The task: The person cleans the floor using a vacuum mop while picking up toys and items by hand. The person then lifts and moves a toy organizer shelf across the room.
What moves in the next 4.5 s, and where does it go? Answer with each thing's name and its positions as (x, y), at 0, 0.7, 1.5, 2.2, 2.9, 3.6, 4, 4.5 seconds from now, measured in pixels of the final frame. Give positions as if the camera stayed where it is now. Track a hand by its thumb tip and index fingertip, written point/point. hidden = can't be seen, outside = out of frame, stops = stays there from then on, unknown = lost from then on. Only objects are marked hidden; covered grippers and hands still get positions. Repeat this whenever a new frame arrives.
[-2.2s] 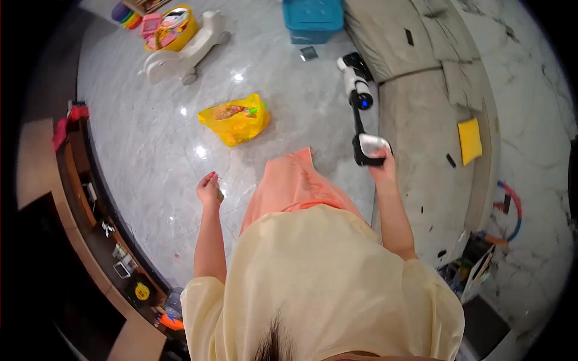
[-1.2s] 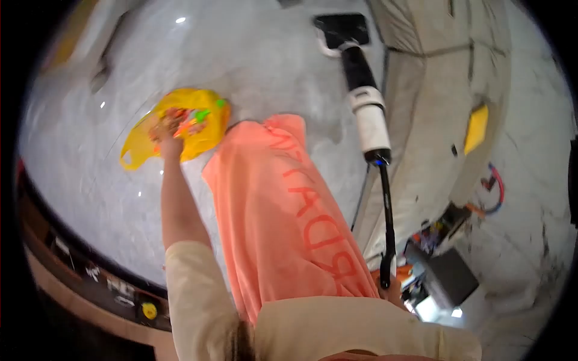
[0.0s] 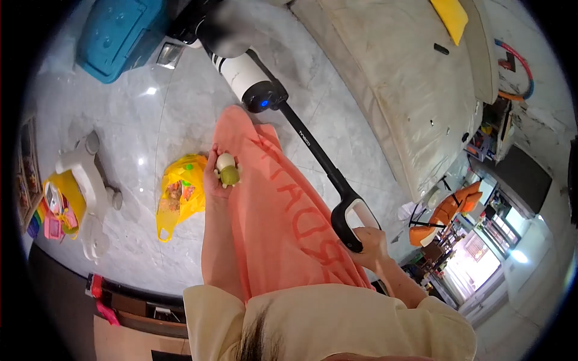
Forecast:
black and white vacuum mop: (247, 79) (261, 30) (258, 74) (261, 75) (264, 60) (312, 60) (255, 61) (126, 223)
green and cream toy turtle: (228, 170) (259, 78) (281, 33) (239, 98) (165, 164) (187, 133) (191, 169) (213, 311)
thin dark hair tie: hidden hidden hidden hidden (155, 124) (175, 126) (171, 184) (189, 302)
left hand: (212, 152)/(217, 145) (252, 76)/(253, 70) (296, 31)/(297, 24) (239, 81)/(238, 80) (155, 142)/(160, 137) (171, 127)/(176, 130) (175, 157)/(180, 157) (200, 301)/(201, 302)
right hand: (343, 243)/(353, 240) (406, 147)/(416, 133) (392, 122)/(397, 119) (369, 177)/(370, 166) (371, 185)/(380, 181) (361, 179)/(366, 173) (349, 196)/(361, 190) (365, 343)/(375, 324)

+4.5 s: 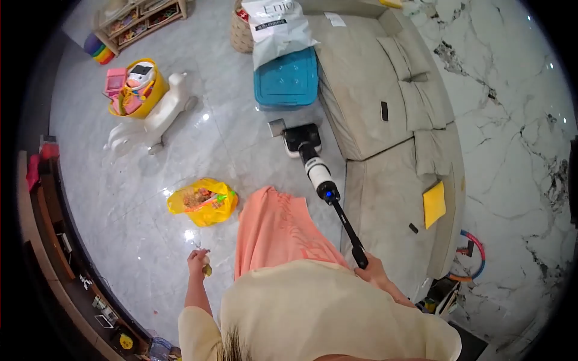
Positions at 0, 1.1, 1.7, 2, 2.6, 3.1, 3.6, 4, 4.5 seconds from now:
black and white vacuum mop: (321, 179) (241, 83) (206, 30) (191, 4) outside outside outside outside outside
green and cream toy turtle: (207, 267) (207, 232) (155, 185) (136, 164) (125, 79) (118, 108) outside outside outside
thin dark hair tie: (198, 246) hidden hidden hidden (121, 68) hidden hidden hidden hidden
left hand: (207, 252)/(207, 254) (216, 212)/(217, 214) (167, 248)/(171, 250) (128, 155)/(134, 156) (120, 72)/(125, 73) (113, 104)/(117, 103) outside outside outside
right hand: (356, 267)/(361, 259) (268, 144)/(272, 137) (247, 56)/(251, 59) (231, 8)/(233, 10) outside outside outside outside outside

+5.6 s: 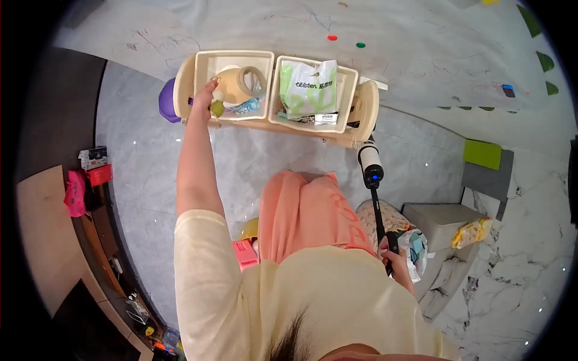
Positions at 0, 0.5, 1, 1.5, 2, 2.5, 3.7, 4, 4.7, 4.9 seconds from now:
black and white vacuum mop: (371, 165) (347, 165) (356, 172) (359, 176) (365, 182) (409, 195) (482, 182) (491, 175) (481, 174) (474, 184)
green and cream toy turtle: (217, 105) (220, 151) hidden hidden hidden hidden hidden hidden hidden hidden
left hand: (212, 82)/(219, 82) (210, 146)/(216, 143) (241, 125)/(244, 121) (241, 117)/(242, 114) (244, 188)/(243, 173) (254, 210)/(246, 193) (508, 109)/(521, 105) (506, 109)/(517, 99) (511, 103)/(513, 96) (513, 103)/(513, 96)
right hand: (384, 253)/(385, 250) (367, 255)/(369, 250) (359, 267)/(364, 264) (344, 267)/(347, 266) (349, 274)/(351, 273) (374, 261)/(373, 265) (467, 211)/(466, 215) (478, 191)/(477, 193) (461, 192)/(459, 194) (459, 214)/(455, 218)

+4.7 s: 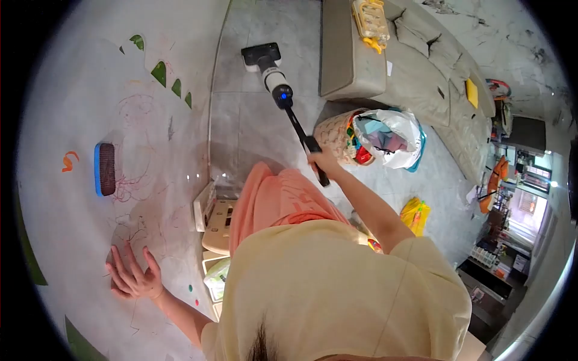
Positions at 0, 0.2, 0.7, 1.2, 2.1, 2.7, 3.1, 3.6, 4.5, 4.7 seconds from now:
black and white vacuum mop: (278, 87) (295, 117) (318, 109) (308, 47) outside (220, 36) (208, 38) (214, 50) (221, 51) (222, 50)
small red toy piece: hidden hidden hidden (333, 95) hidden hidden (303, 85) (283, 36) hidden hidden
left hand: (143, 248)/(124, 241) (139, 248)/(126, 244) (145, 231)/(133, 227) (238, 102)/(242, 95) (238, 36)/(238, 42) (201, 79)/(200, 79) (214, 75)/(213, 76) (222, 76)/(221, 77) (231, 80)/(229, 81) (231, 81)/(229, 82)
right hand: (309, 158)/(312, 162) (341, 203)/(345, 200) (348, 189)/(351, 192) (319, 114)/(321, 112) (298, 68)/(302, 71) (304, 84)/(307, 87) (298, 84)/(301, 85) (282, 35)/(282, 35) (267, 18)/(267, 15) (267, 20)/(268, 20)

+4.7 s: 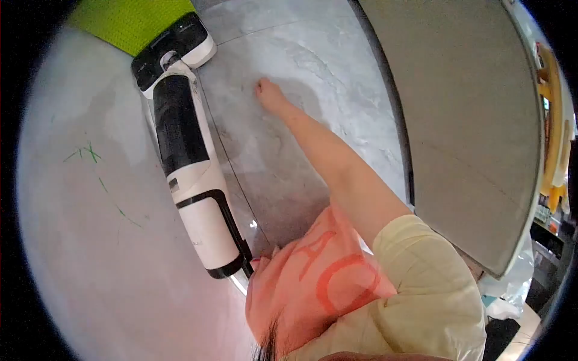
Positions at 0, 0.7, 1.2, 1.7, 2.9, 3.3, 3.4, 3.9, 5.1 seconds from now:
black and white vacuum mop: (206, 224) (175, 293) hidden hidden hidden hidden hidden hidden hidden
left hand: (288, 343)/(284, 341) outside unknown

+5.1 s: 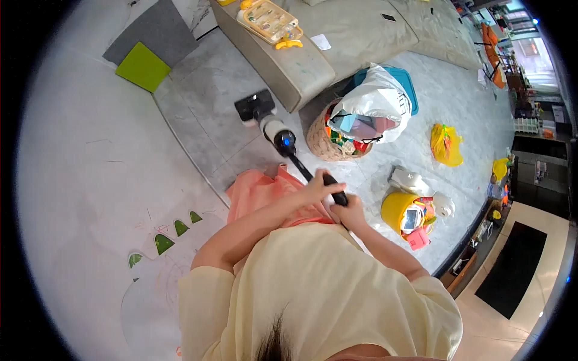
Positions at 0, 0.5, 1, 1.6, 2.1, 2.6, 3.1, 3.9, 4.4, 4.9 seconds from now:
black and white vacuum mop: (279, 136) (211, 49) (209, 48) (277, 149) (251, 174) (199, 167) (269, 224) (341, 208) (370, 252) (383, 262)
left hand: (341, 185)/(327, 177) (243, 83)/(236, 82) (215, 132)/(207, 136) (228, 208)/(221, 207) (246, 268)/(244, 270) (250, 286)/(250, 288) (250, 250)/(249, 244) (334, 254)/(334, 248) (354, 265)/(352, 257) (370, 276)/(366, 268)
right hand: (331, 205)/(337, 207) (234, 84)/(244, 88) (241, 92)/(250, 91) (354, 221)/(362, 216) (317, 237)/(320, 226) (251, 212)/(258, 206) (339, 284)/(346, 278) (352, 287)/(355, 285) (372, 318)/(375, 317) (369, 326)/(369, 326)

